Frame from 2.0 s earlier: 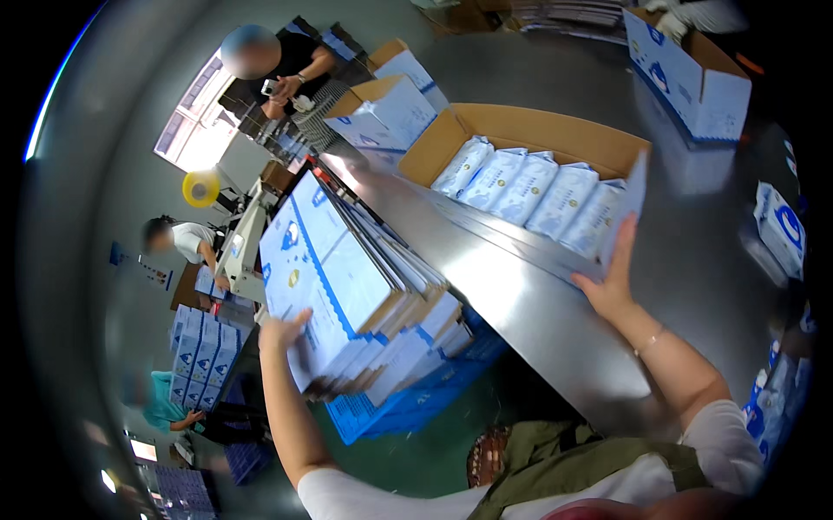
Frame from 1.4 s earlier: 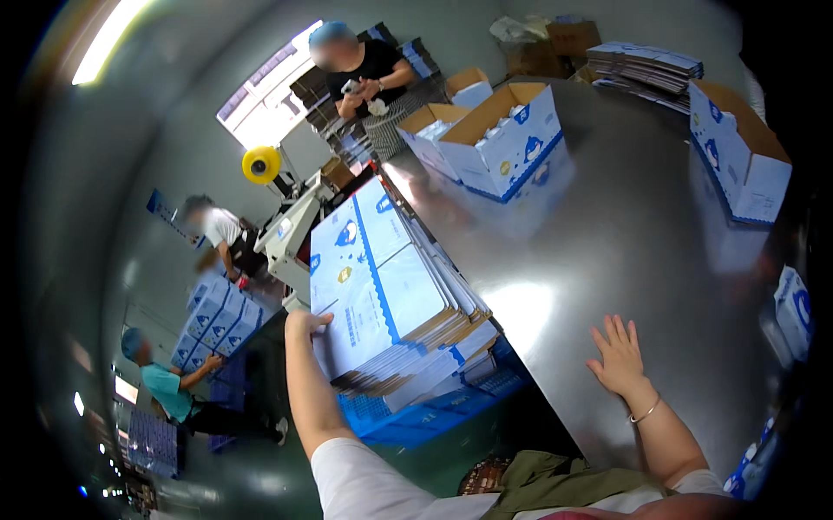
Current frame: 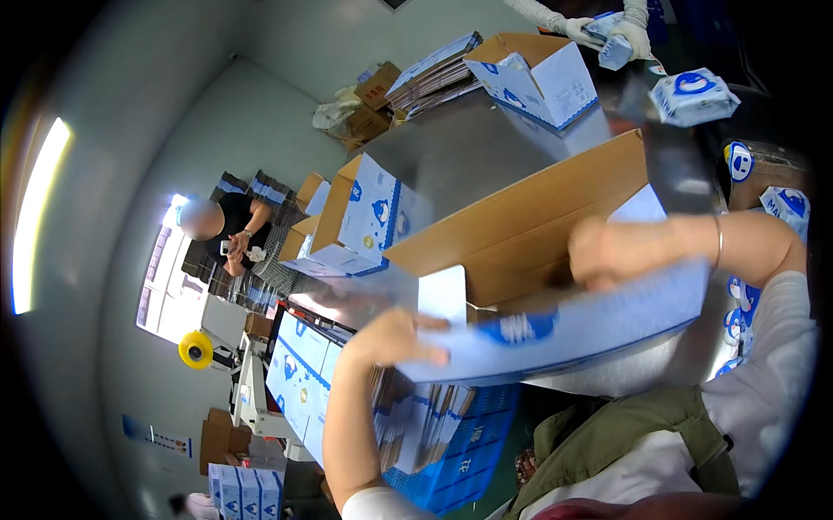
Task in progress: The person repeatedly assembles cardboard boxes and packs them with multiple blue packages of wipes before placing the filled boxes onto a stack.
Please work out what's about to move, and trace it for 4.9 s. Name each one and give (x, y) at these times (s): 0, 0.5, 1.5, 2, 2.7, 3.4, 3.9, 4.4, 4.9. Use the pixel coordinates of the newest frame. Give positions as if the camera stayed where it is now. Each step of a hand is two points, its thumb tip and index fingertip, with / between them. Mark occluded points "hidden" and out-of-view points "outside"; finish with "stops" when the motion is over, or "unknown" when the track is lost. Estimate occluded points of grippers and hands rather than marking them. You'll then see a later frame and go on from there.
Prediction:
blue and white cardboard box: (534, 273) (553, 271) (537, 256) (502, 241) (490, 246) (517, 233) (520, 235) (471, 231) (471, 231)
blue pack of wipes: hidden hidden hidden hidden (679, 107) (648, 222) (464, 312) (439, 301) (439, 301)
left hand: (445, 363)/(438, 318) (429, 342)/(431, 327) (424, 289)/(419, 285) (410, 280)/(404, 282) (405, 285)/(400, 283) (424, 257)/(417, 262) (419, 261)/(420, 264) (437, 241)/(430, 231) (581, 295)/(567, 287)
right hand: (594, 291)/(597, 278) (622, 309)/(593, 244) (602, 295)/(581, 281) (569, 291)/(557, 245) (658, 144)/(641, 109) (671, 251)/(672, 187) (496, 313)/(492, 293) (659, 281)/(663, 246) (726, 106)/(702, 68)

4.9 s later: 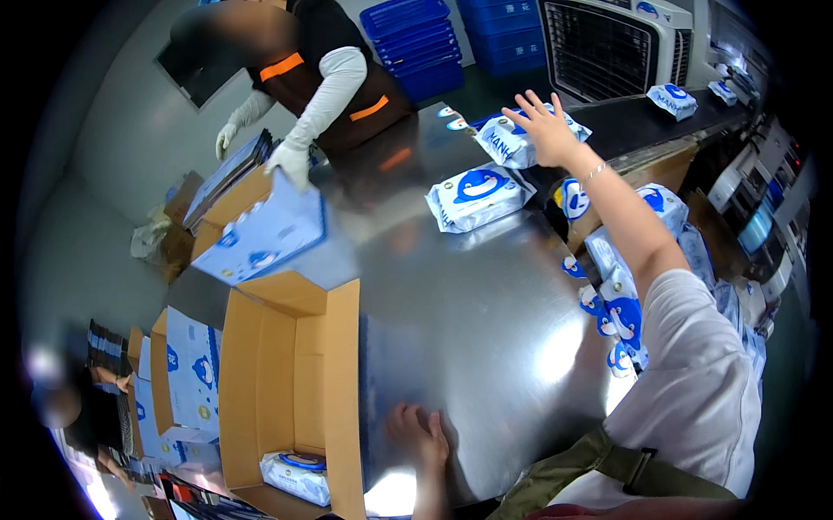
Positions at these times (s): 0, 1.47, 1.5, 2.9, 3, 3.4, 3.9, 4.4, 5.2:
blue and white cardboard box: (293, 390) (293, 390) (293, 390) (293, 390) (293, 390) (293, 390) (293, 390) (293, 390) (374, 438)
blue pack of wipes: (479, 198) (484, 444) (478, 451) (455, 466) (456, 468) (470, 503) (445, 496) (250, 446) (322, 468)
blue pack of wipes: (527, 136) (482, 423) (484, 427) (445, 420) (452, 425) (475, 463) (466, 463) (256, 415) (359, 458)
blue pack of wipes: (672, 100) (672, 100) (672, 100) (495, 267) (516, 317) (518, 328) (485, 384) (285, 301) (425, 388)
blue pack of wipes: (722, 92) (722, 92) (722, 92) (472, 225) (488, 273) (498, 274) (493, 339) (304, 221) (473, 374)
left hand: (435, 413)/(416, 409) (482, 448)/(425, 414) (477, 455)/(418, 420) (484, 416)/(444, 391) (492, 419)/(453, 393) (487, 455)/(446, 431) (470, 488)/(462, 471) (279, 461)/(273, 445) (319, 505)/(293, 492)
right hand: (542, 145)/(509, 114) (465, 421)/(433, 369) (461, 426)/(428, 376) (493, 224)/(455, 202) (519, 281)/(473, 246) (522, 309)/(488, 253) (502, 347)/(472, 320) (336, 214)/(318, 188) (526, 435)/(508, 394)

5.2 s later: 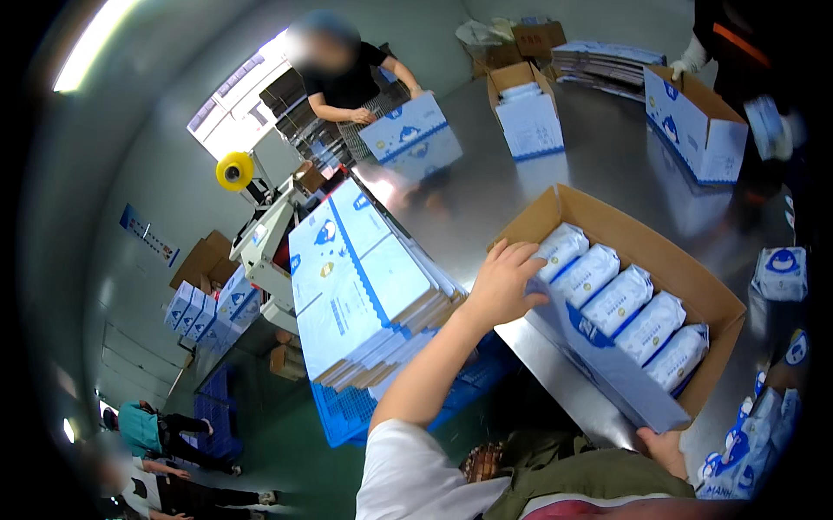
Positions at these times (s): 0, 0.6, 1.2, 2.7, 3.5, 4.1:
blue and white cardboard box: (618, 305) (439, 161) (439, 161) hidden hidden hidden
blue and white cardboard box: (354, 273) (354, 265) (510, 257) (668, 257) (674, 307) (622, 259)
left hand: (537, 292)/(541, 263) (333, 306)/(314, 320) (563, 442)/(573, 431) (580, 315)/(567, 303) (568, 251)/(571, 216) (512, 226)/(512, 216)
right hand: (640, 431)/(664, 398) (587, 323)/(585, 290) (698, 275)/(683, 249) (747, 358)/(760, 293) (672, 356)/(666, 348) (615, 345)/(637, 298)

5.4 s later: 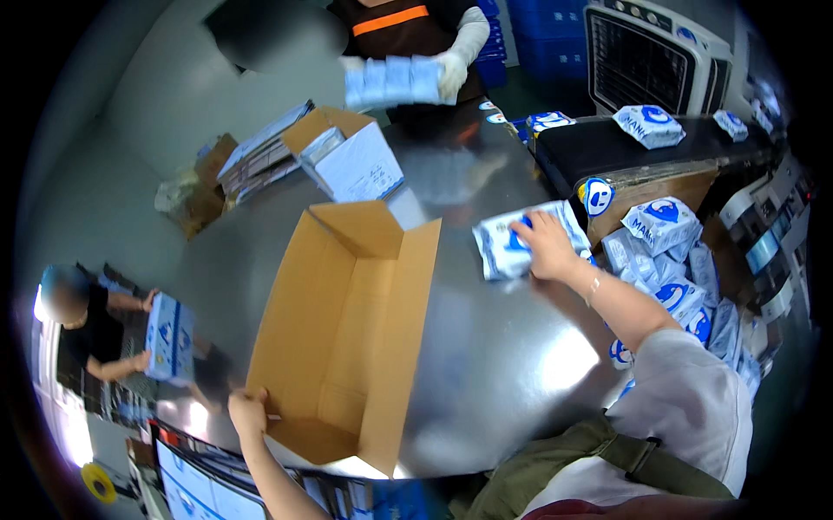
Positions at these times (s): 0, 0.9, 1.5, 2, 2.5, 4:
blue and white cardboard box: (341, 331) (362, 333) (322, 335) stops
blue pack of wipes: (527, 240) (305, 414) stops
blue pack of wipes: (648, 125) (648, 125) (648, 125) (648, 125) (504, 361) (512, 420)
blue pack of wipes: (730, 125) (730, 125) (730, 125) (525, 144) (509, 313) (512, 372)
blue pack of wipes: hidden hidden (748, 125) (748, 125) (748, 125) (626, 128)
left hand: (262, 392)/(257, 393) (273, 383)/(266, 381) (460, 393)/(439, 370) (443, 394)/(409, 382) (501, 420)/(440, 397) (528, 383)/(492, 351)
right hand: (534, 255)/(515, 226) (389, 417)/(363, 392) (545, 261)/(524, 225) (547, 155)/(521, 116) (556, 319)/(520, 279) (628, 149)/(620, 105)

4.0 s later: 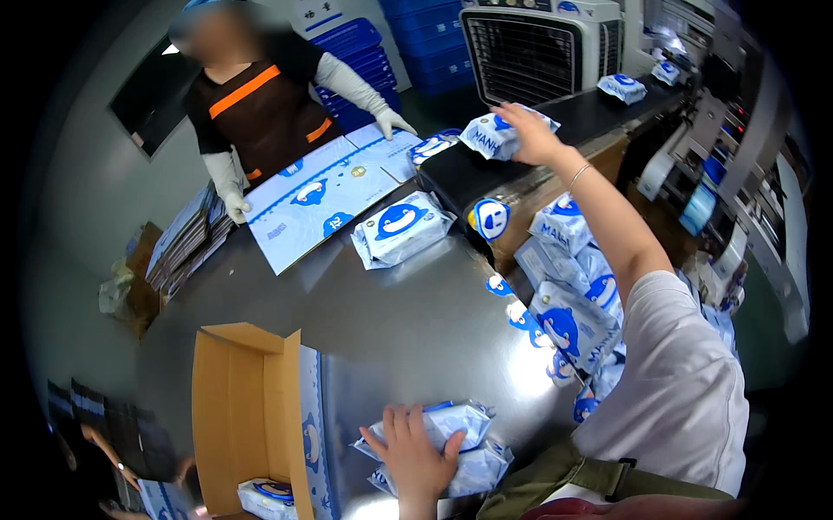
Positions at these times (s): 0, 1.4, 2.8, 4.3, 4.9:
blue and white cardboard box: (258, 422) (258, 422) (274, 463) (146, 503) (146, 503)
blue and white cardboard box: outside outside outside hidden (322, 438)
blue pack of wipes: (402, 229) (469, 336) (285, 414) hidden hidden
blue pack of wipes: (505, 134) (452, 302) (291, 382) hidden hidden
left hand: (462, 432)/(417, 411) (409, 512)/(385, 500) (345, 505)/(313, 482) unknown
right hand: (516, 153)/(495, 110) (459, 311)/(445, 277) (354, 405)/(335, 384) (394, 462)/(370, 444) (345, 389)/(358, 380)

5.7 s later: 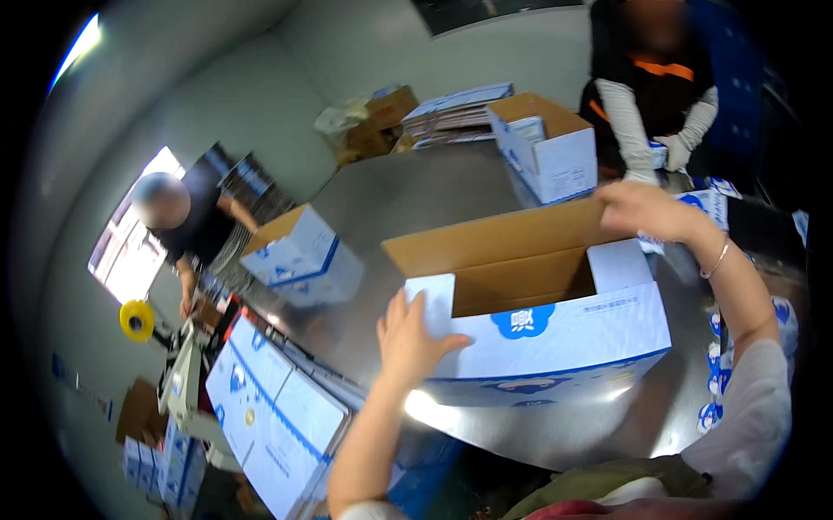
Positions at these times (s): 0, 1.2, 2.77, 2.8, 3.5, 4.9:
blue and white cardboard box: (531, 305) (555, 349) (487, 329) (488, 330) (519, 321) (477, 306)
blue pack of wipes: hidden hidden hidden (700, 224) (689, 254) (421, 369)
left hand: (468, 346)/(423, 298) (559, 403)/(559, 368) (397, 341)/(378, 344) (397, 341)/(379, 344) (420, 320)/(406, 330) (557, 414)/(537, 387)
right hand: (612, 229)/(603, 186) (611, 373)/(600, 369) (646, 267)/(641, 227) (658, 254)/(652, 213) (682, 296)/(699, 241) (703, 229)/(686, 190)

